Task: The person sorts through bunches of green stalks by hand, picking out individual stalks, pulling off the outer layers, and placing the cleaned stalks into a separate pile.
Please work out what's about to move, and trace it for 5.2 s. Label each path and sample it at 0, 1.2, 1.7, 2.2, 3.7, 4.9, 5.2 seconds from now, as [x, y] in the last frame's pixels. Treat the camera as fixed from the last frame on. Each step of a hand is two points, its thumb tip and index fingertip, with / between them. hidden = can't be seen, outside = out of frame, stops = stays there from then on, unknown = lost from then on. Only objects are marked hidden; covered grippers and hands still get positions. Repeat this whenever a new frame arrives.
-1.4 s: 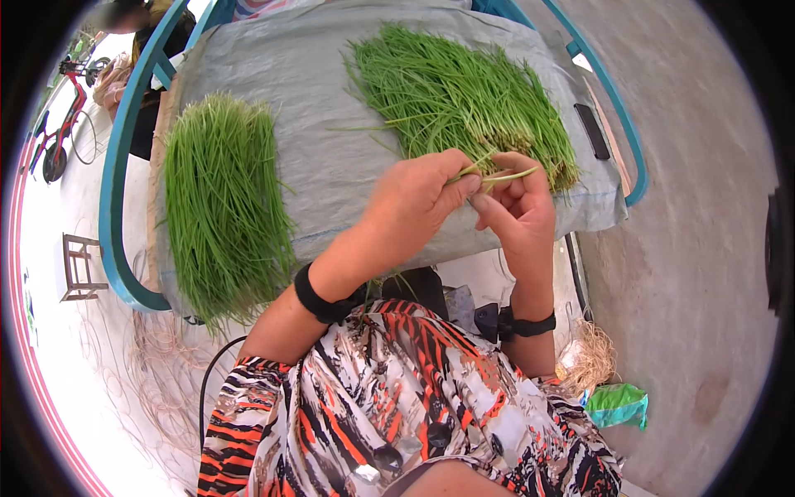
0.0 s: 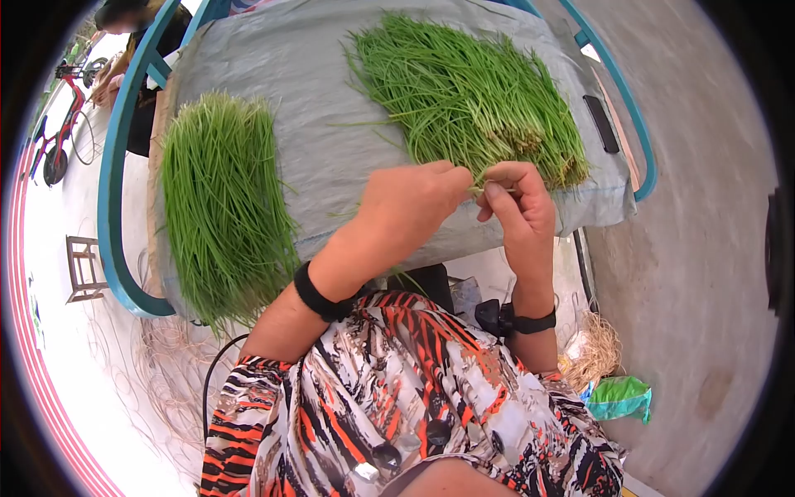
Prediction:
small bunch of green stalks: [473, 189] [358, 162] [358, 167] [353, 180] [481, 163] [394, 165] [375, 168]
single green stalk: [494, 189] [401, 155] [403, 173] hidden hidden hidden hidden
single green stalk: hidden hidden hidden hidden [532, 169] [423, 158] [405, 190]
left hand: [458, 196]/[452, 189] [303, 100]/[321, 97] [294, 97]/[294, 100] [305, 102]/[315, 103] [505, 177]/[499, 169] [417, 166]/[411, 179] [399, 153]/[407, 170]
right hand: [492, 187]/[489, 175] [473, 194]/[457, 213] [488, 225]/[478, 236] [519, 208]/[518, 214] [520, 178]/[531, 154] [445, 141]/[439, 138] [429, 187]/[408, 160]

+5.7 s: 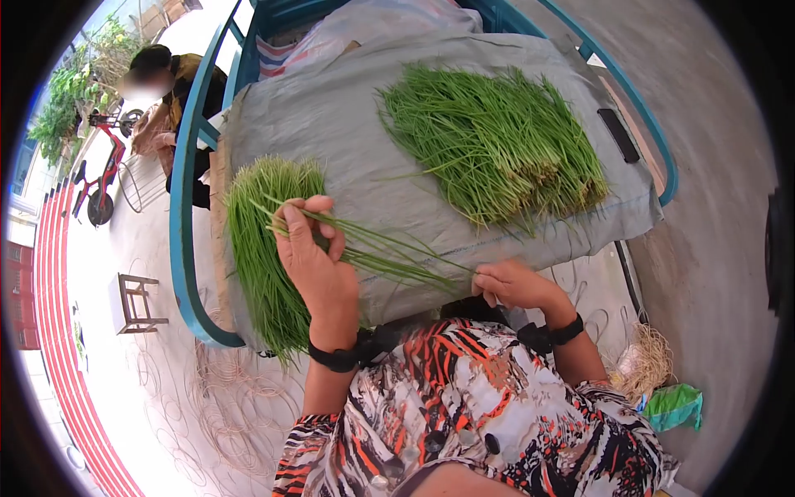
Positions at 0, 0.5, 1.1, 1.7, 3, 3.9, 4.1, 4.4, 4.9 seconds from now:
small bunch of green stalks: [360, 258] [401, 247] [418, 248] [471, 207] [410, 251] [378, 237] [369, 237] [377, 239] [398, 255]
single green stalk: hidden hidden hidden [510, 207] [433, 206] [412, 210] [391, 216] hidden hidden
left hand: [286, 209]/[300, 205] [340, 179]/[357, 179] [401, 180]/[412, 188] [490, 217]/[490, 197] [381, 176]/[394, 179] [314, 190]/[325, 188] [304, 196]/[313, 193] [327, 192]/[335, 189] [368, 185]/[375, 191]
right hand: [479, 279]/[482, 294] [521, 265]/[519, 271] [500, 169]/[504, 167] [537, 200]/[532, 200] [457, 222]/[451, 247] [540, 241]/[533, 259] [573, 229]/[562, 243] [528, 201]/[530, 199] [492, 172]/[497, 169]

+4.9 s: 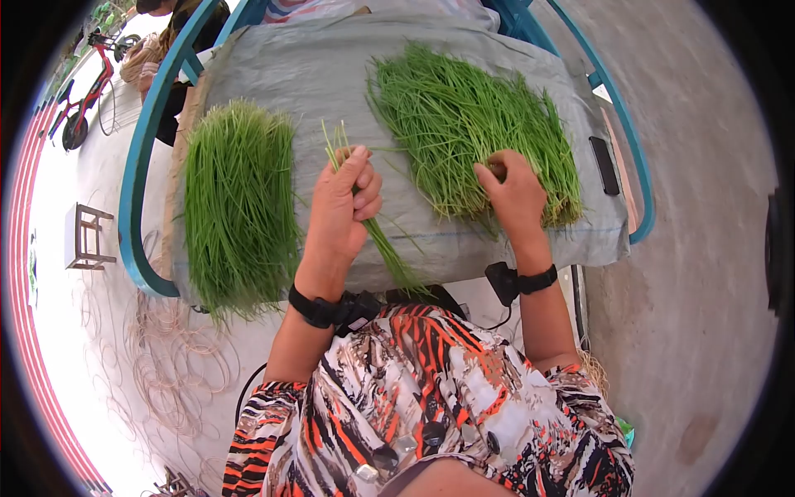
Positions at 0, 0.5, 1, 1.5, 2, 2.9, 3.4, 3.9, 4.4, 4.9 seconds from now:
small bunch of green stalks: [375, 234] [385, 232] [387, 233] [479, 198] [435, 189] [380, 235] [369, 226] [345, 208] [340, 206] [326, 210]
single green stalk: hidden hidden [499, 163] [513, 204] [467, 196] [413, 179] [402, 183] [398, 176] [404, 169] [350, 157]
left hand: [360, 149]/[366, 157] [384, 146]/[389, 151] [402, 155]/[410, 155] [494, 213]/[499, 197] [456, 201]/[454, 208] [407, 176]/[416, 185] [342, 136]/[359, 139] [281, 140]/[293, 134] [276, 139]/[282, 136] [266, 141]/[266, 141]
right hand: [489, 167]/[494, 166] [510, 171]/[511, 173] [516, 176]/[516, 179] [551, 200]/[543, 199] [542, 175]/[532, 176] [506, 162]/[501, 155] [422, 207]/[412, 214] [494, 208]/[483, 232] [551, 206]/[539, 227] [559, 214]/[542, 226]

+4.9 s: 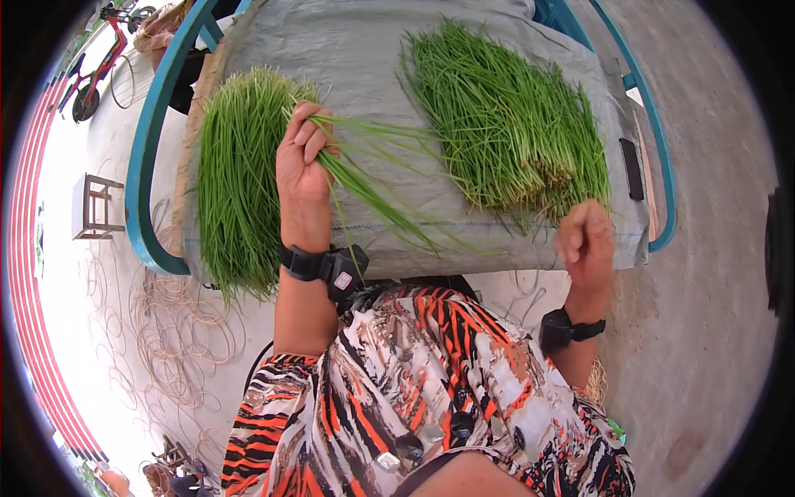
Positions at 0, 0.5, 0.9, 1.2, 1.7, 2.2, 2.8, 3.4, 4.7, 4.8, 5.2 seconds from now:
small bunch of green stalks: [355, 184] [371, 201] [378, 202] [378, 210] [379, 215] [372, 216] [342, 196] [329, 189] [330, 213] [329, 207] [325, 207]
single green stalk: [385, 130] [410, 152] [419, 145] [419, 151] [420, 155] [411, 168] [398, 171] [373, 159] [361, 186] [362, 179] [360, 179]
left hand: [296, 108]/[296, 107] [331, 110]/[342, 109] [353, 123]/[367, 123] [353, 128]/[368, 128] [350, 131]/[365, 130] [332, 132]/[349, 131] [322, 109]/[332, 114] [308, 108]/[316, 112] [314, 132]/[324, 138] [313, 131]/[322, 137] [302, 124]/[310, 128]
right hand: [593, 211]/[575, 221] [521, 161]/[504, 148] [449, 151]/[420, 164] [453, 159]/[425, 164] [461, 166]/[434, 169] [474, 210]/[452, 216] [477, 227]/[464, 226] [515, 273]/[515, 261] [478, 135]/[462, 131] [479, 139]/[463, 137] [475, 132]/[467, 129]

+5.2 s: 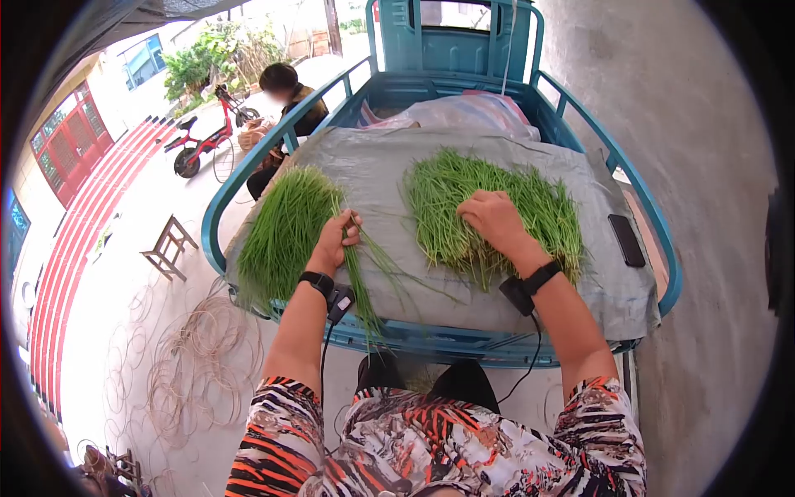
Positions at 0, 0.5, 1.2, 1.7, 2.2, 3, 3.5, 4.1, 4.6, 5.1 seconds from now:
small bunch of green stalks: [356, 280] [362, 285] [406, 305] [415, 313] [416, 322] [398, 296] [389, 278] stops
single green stalk: hidden [478, 214] [457, 252] [448, 269] [439, 323] [422, 267] hidden hidden hidden hidden
single green stalk: hidden hidden hidden hidden hidden hidden hidden hidden [455, 200] [482, 194]
left hand: [347, 210]/[353, 214] [354, 209]/[361, 214] [454, 257]/[451, 263] [444, 266]/[448, 277] [444, 262]/[449, 272] [380, 222]/[387, 227] [358, 219]/[364, 221] [360, 220]/[367, 222] [361, 219]/[370, 222] [368, 217]/[379, 220]
right hand: [470, 214]/[464, 213] [494, 209]/[485, 207] [470, 246]/[469, 231] [491, 294]/[477, 292] [510, 233]/[501, 235] [456, 287]/[451, 311] [456, 304]/[457, 329] [474, 243]/[475, 233] [468, 207]/[464, 205] [526, 178]/[512, 179]

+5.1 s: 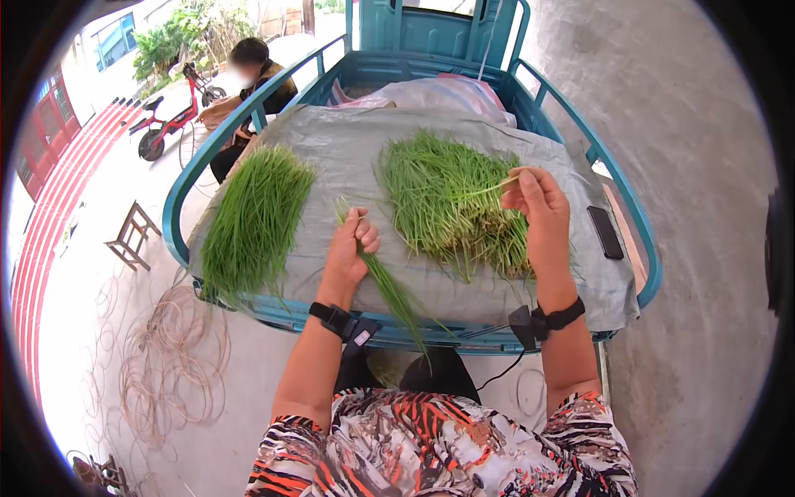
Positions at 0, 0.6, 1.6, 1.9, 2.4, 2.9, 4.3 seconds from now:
small bunch of green stalks: [381, 276] [422, 285] [429, 262] [417, 272] [430, 284] [425, 285] [376, 278]
single green stalk: [482, 190] [469, 236] [461, 268] [452, 274] [460, 291] [458, 282] [416, 289]
left hand: [351, 209]/[364, 212] [459, 246]/[458, 259] [452, 277]/[442, 280] [441, 287]/[431, 287] [446, 302]/[437, 300] [451, 295]/[442, 294] [356, 208]/[364, 211]
right hand: [530, 176]/[514, 176] [488, 232]/[480, 221] [468, 269]/[472, 261] [512, 246]/[514, 244] [495, 272]/[495, 265] [481, 269]/[477, 263] [442, 313]/[425, 323]

